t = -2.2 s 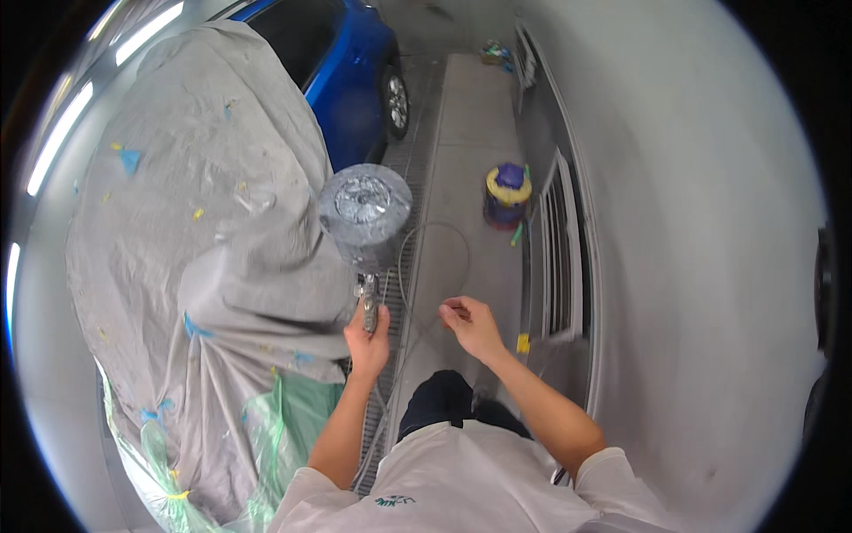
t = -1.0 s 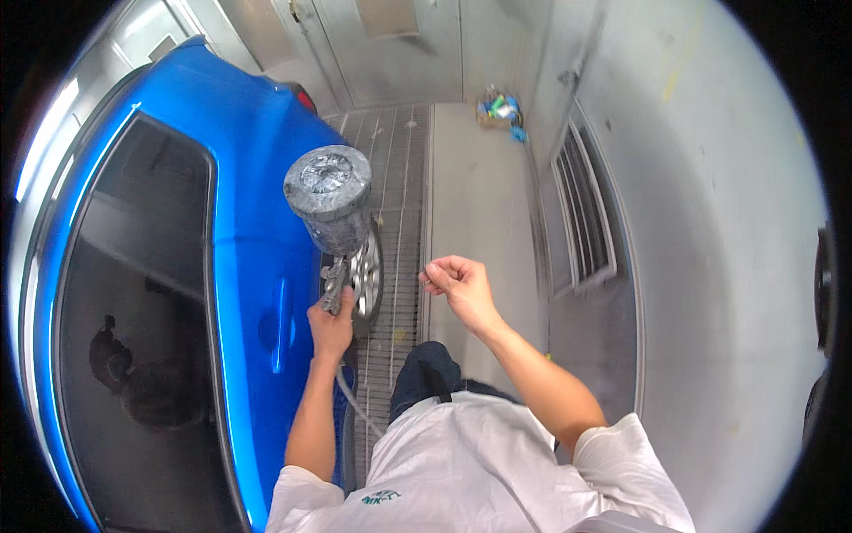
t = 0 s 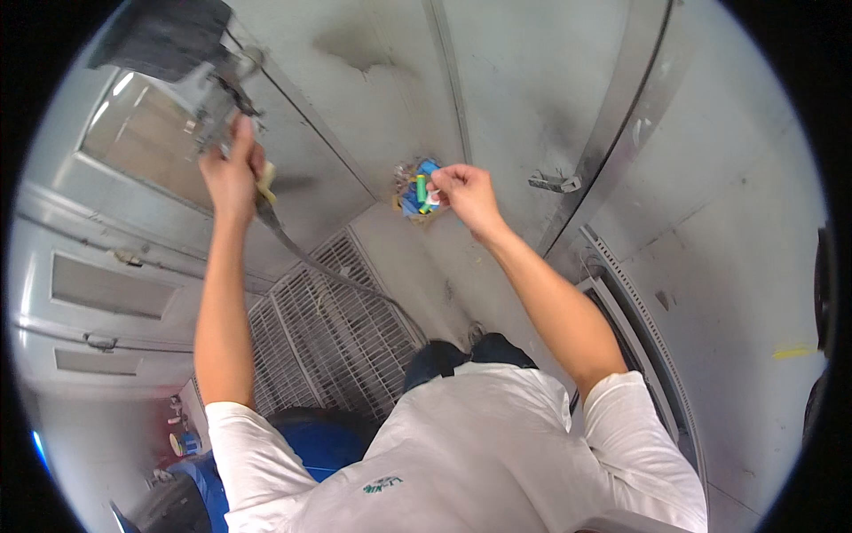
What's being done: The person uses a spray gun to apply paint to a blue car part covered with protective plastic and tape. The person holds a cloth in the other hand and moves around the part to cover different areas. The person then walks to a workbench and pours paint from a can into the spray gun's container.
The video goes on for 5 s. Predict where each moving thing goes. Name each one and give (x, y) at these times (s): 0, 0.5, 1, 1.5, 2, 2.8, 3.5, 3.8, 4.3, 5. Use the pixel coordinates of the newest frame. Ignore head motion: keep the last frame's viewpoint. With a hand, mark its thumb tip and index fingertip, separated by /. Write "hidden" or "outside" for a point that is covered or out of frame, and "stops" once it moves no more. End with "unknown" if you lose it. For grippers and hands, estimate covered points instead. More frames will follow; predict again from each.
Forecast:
metal spray gun with gray paint cup: (193, 67) (404, 117) (487, 140) (511, 109) (561, 118) (686, 82) (761, 96) (766, 103) (751, 135) (741, 154)
round gray spray gun lid: (153, 16) (418, 91) (517, 141) (523, 108) (575, 112) (693, 59) (732, 93) (743, 105) (758, 122) (747, 145)
gray metal booth door: (539, 113) (582, 102) (579, 101) (479, 31) (586, 62) stops
small yellow cloth: (266, 183) hidden hidden hidden hidden (672, 114) (754, 109) (764, 107) (758, 222) hidden
gray air hose: (339, 278) (373, 199) (442, 167) (466, 122) (498, 148) (668, 135) (736, 130) (748, 133) (757, 169) (755, 169)
left hand: (247, 119)/(248, 123) (388, 151)/(386, 156) (454, 145)/(451, 143) (489, 113)/(487, 113) (536, 130)/(537, 129) (681, 105)/(681, 107) (761, 107)/(760, 106) (771, 104)/(770, 106) (752, 150)/(749, 150) (740, 167)/(736, 164)
right hand: (434, 175)/(431, 182) (545, 186)/(552, 192) (591, 173)/(599, 176) (559, 123)/(564, 116) (604, 96)/(608, 103) (669, 121)/(667, 114) (750, 108)/(749, 105) (761, 107)/(760, 105) (759, 224)/(761, 229) (765, 174)/(765, 174)

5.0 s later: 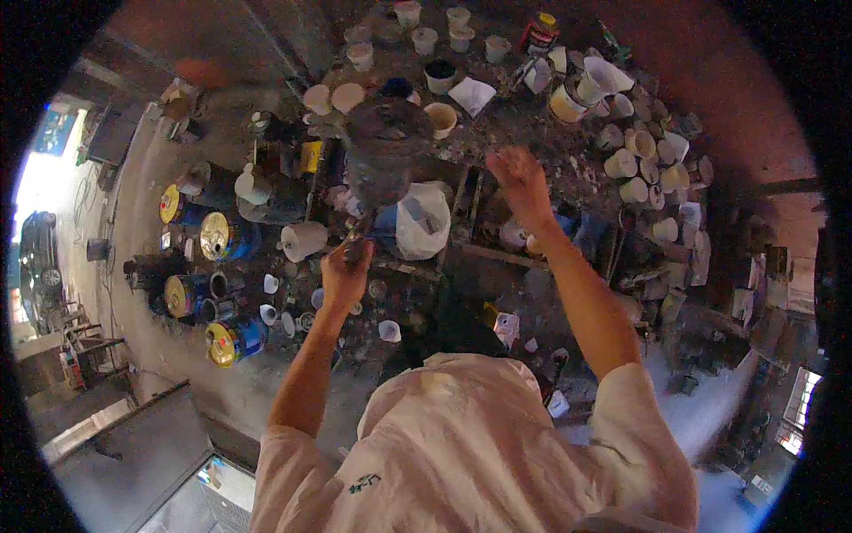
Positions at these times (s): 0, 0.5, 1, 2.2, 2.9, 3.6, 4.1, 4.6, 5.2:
metal spray gun with gray paint cup: (375, 180) (343, 171) (354, 114) (348, 174) (343, 133) (354, 126) (356, 131) (354, 134) (342, 138)
round gray spray gun lid: (390, 127) (363, 101) (339, 61) hidden hidden (502, 147) stops
small plastic cup of blue paint: (397, 92) (397, 92) (397, 92) (397, 92) (395, 93) (397, 108) (397, 119) (387, 134) (377, 142)
gray air hose: (345, 337) (335, 349) (360, 311) hidden hidden (317, 262) (314, 277) (311, 276) (290, 300)
left hand: (368, 248)/(362, 240) (377, 218)/(325, 158) (397, 125)/(348, 88) (375, 189)/(324, 150) (362, 150)/(318, 113) (357, 153)/(331, 103) (351, 165)/(333, 103) (329, 163)/(339, 103) (310, 171)/(320, 102)
right hand: (486, 164)/(495, 153) (355, 148)/(358, 67) (325, 99)/(315, 45) (448, 143)/(467, 102) (391, 125)/(409, 74) (393, 141)/(399, 88) (391, 151)/(397, 100) (383, 161)/(381, 118) (373, 168)/(376, 122)

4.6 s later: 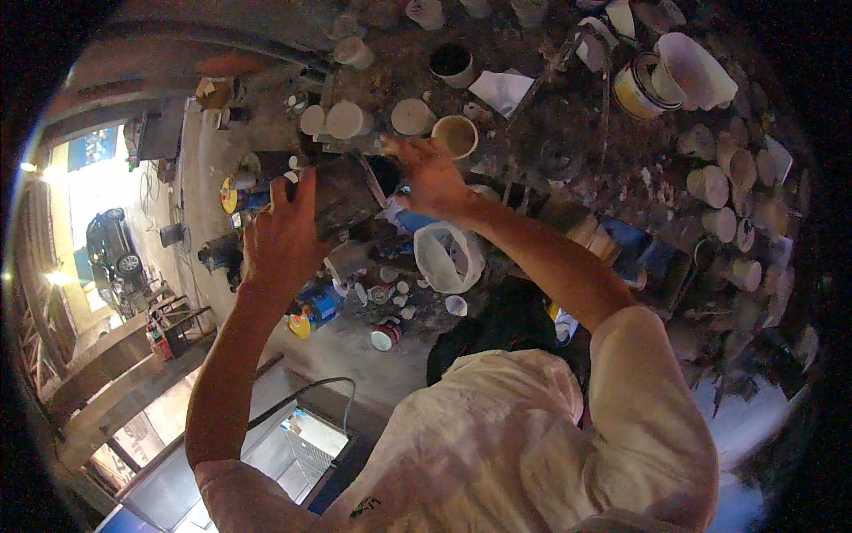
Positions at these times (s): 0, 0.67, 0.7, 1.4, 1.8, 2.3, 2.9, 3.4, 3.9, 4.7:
metal spray gun with gray paint cup: (339, 197) (326, 207) (325, 206) (332, 232) (324, 235) (301, 263) (289, 294) (295, 223) (342, 179) (318, 199)
small plastic cup of blue paint: (387, 175) (376, 188) (375, 187) (393, 198) (405, 196) (398, 65) (419, 56) (387, 63) stops
gray air hose: (313, 386) (300, 406) (300, 405) (324, 396) (343, 392) hidden hidden hidden hidden (395, 351)
left hand: (321, 237)/(307, 169) (302, 254)/(285, 176) (305, 255)/(286, 177) (338, 268)/(301, 213) (343, 262)/(292, 224) (330, 273)/(278, 255) (322, 296)/(278, 289) (334, 242)/(283, 217) (371, 214)/(336, 169) (353, 229)/(321, 193)
right hand: (396, 196)/(382, 145) (385, 209)/(374, 156) (386, 208)/(375, 156) (403, 222)/(393, 168) (404, 223)/(400, 161) (387, 93)/(406, 39) (412, 81)/(431, 29) (368, 78)/(412, 29) (684, 229)/(707, 249) (679, 221)/(705, 226)

